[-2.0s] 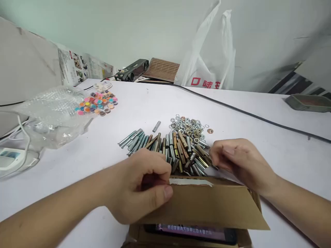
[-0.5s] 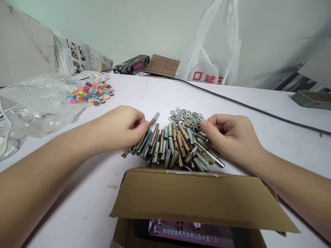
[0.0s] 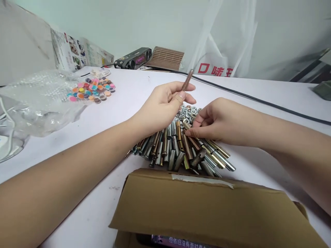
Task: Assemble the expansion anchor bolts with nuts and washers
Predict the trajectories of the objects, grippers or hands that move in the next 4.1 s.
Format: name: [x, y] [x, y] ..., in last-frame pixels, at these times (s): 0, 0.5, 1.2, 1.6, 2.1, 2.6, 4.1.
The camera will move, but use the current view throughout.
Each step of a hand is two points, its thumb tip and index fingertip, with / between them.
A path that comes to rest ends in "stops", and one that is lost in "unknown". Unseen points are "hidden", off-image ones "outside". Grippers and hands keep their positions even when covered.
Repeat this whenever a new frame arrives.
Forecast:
copper-toned threaded anchor bolt: [186, 83] [181, 96] [184, 100] [187, 106] [186, 101] [172, 94] [183, 105]
pale brass anchor sleeve: [188, 129] [197, 103] [202, 99] [195, 106] [186, 101] [172, 95] [183, 105]
left hand: [188, 93]/[196, 92] [178, 104]/[184, 96] [176, 100]/[182, 99] [182, 115]/[195, 98] [180, 109]/[190, 100] [178, 101]/[175, 104] [180, 112]/[190, 106]
right hand: [186, 136]/[203, 138] [199, 112]/[201, 111] [202, 102]/[199, 98] [193, 112]/[189, 107] [195, 110]/[195, 93] [195, 120]/[192, 117] [196, 111]/[196, 111]

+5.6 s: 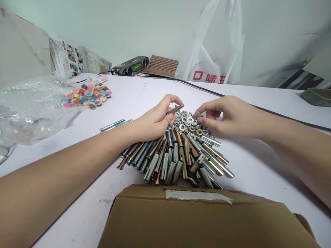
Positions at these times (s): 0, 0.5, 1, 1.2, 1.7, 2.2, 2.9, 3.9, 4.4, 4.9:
copper-toned threaded anchor bolt: [175, 110] [176, 114] [176, 111] [175, 110] [176, 111] [176, 114] [179, 115] stops
flat metal washer: hidden [188, 110] [179, 110] [177, 110] [178, 111] [179, 114] [181, 114] stops
left hand: [174, 118]/[183, 107] [180, 122]/[183, 120] [179, 116]/[180, 119] [178, 115]/[180, 119] [178, 116]/[176, 122] [180, 119]/[178, 124] [179, 121]/[180, 124] [179, 122]/[178, 126] stops
right hand: [201, 121]/[196, 121] [194, 111]/[188, 110] [192, 112]/[191, 110] [192, 116]/[192, 118] [192, 134]/[194, 131] [190, 117]/[189, 113] [188, 119]/[185, 114] [188, 124]/[182, 115] [186, 122]/[185, 117] [186, 121]/[186, 120]

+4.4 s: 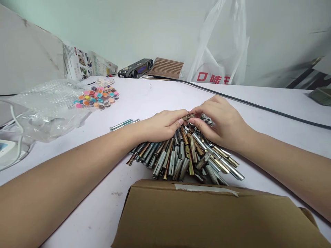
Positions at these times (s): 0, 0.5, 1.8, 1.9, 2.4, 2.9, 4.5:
copper-toned threaded anchor bolt: [186, 117] [186, 116] [191, 107] [190, 107] [189, 112] stops
flat metal washer: [188, 116] [188, 115] [199, 105] [198, 105] [199, 111] [202, 110] [205, 112]
silver hex nut: [192, 116] [191, 114] [204, 105] [204, 103] [202, 111] hidden [211, 112]
left hand: [185, 121]/[185, 126] [186, 121]/[185, 126] [188, 110]/[174, 121] [188, 108]/[173, 121] [187, 107]/[171, 127] [187, 107]/[172, 124] [182, 113]/[181, 115]
right hand: [191, 121]/[190, 116] [191, 120]/[191, 119] [204, 109]/[200, 103] [204, 110]/[199, 103] [204, 110]/[202, 117] [204, 112]/[202, 116] [205, 119]/[205, 119]

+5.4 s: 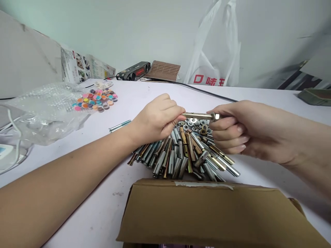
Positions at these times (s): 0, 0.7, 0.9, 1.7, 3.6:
copper-toned threaded anchor bolt: [197, 116] [195, 115] [195, 110] [182, 116] [190, 117]
pale brass anchor sleeve: [198, 116] [195, 115] [196, 110] [183, 116] [191, 117]
flat metal washer: [213, 116] [208, 116] [209, 107] [193, 121] [201, 115]
silver hex nut: [217, 116] [212, 116] [209, 117] [197, 123] [204, 115]
left hand: [185, 118]/[183, 118] [184, 118]/[178, 121] [185, 116]/[178, 120] [175, 85]/[163, 115] [185, 107]/[166, 124]
right hand: [207, 114]/[232, 123] [205, 106]/[231, 121] [210, 104]/[231, 125] [203, 125]/[196, 122] [199, 105]/[217, 124]

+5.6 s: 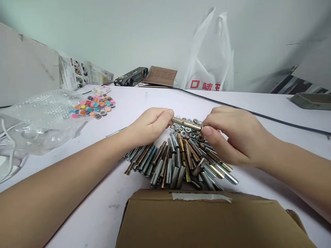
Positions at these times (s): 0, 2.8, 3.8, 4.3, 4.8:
copper-toned threaded anchor bolt: [186, 124] [264, 115] [258, 117] stops
pale brass anchor sleeve: [188, 124] [263, 114] [258, 117] stops
flat metal washer: [202, 128] [275, 118] [269, 121] stops
left hand: [176, 111]/[167, 128] [172, 118]/[173, 131] [176, 130]/[173, 134] [174, 130]/[172, 135] [184, 149]/[187, 143]
right hand: [201, 135]/[213, 142] [247, 103]/[266, 114] [182, 157]/[203, 165] [193, 155]/[206, 162] [213, 136]/[237, 140]

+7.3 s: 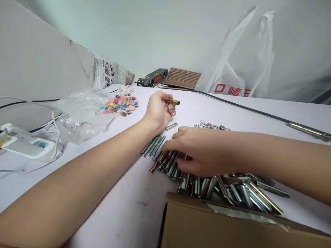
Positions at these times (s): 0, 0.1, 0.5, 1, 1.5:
dark gold anchor sleeve: [173, 101] [175, 101] [185, 101] [187, 104] [202, 121]
left hand: [170, 96]/[170, 98] [173, 97]/[171, 99] [184, 96]/[182, 96] [190, 97]/[184, 103] [205, 115]/[204, 119]
right hand: [184, 160]/[171, 160] [182, 160]/[168, 159] [185, 157]/[184, 164] [184, 141]/[195, 146] [227, 139]/[245, 151]

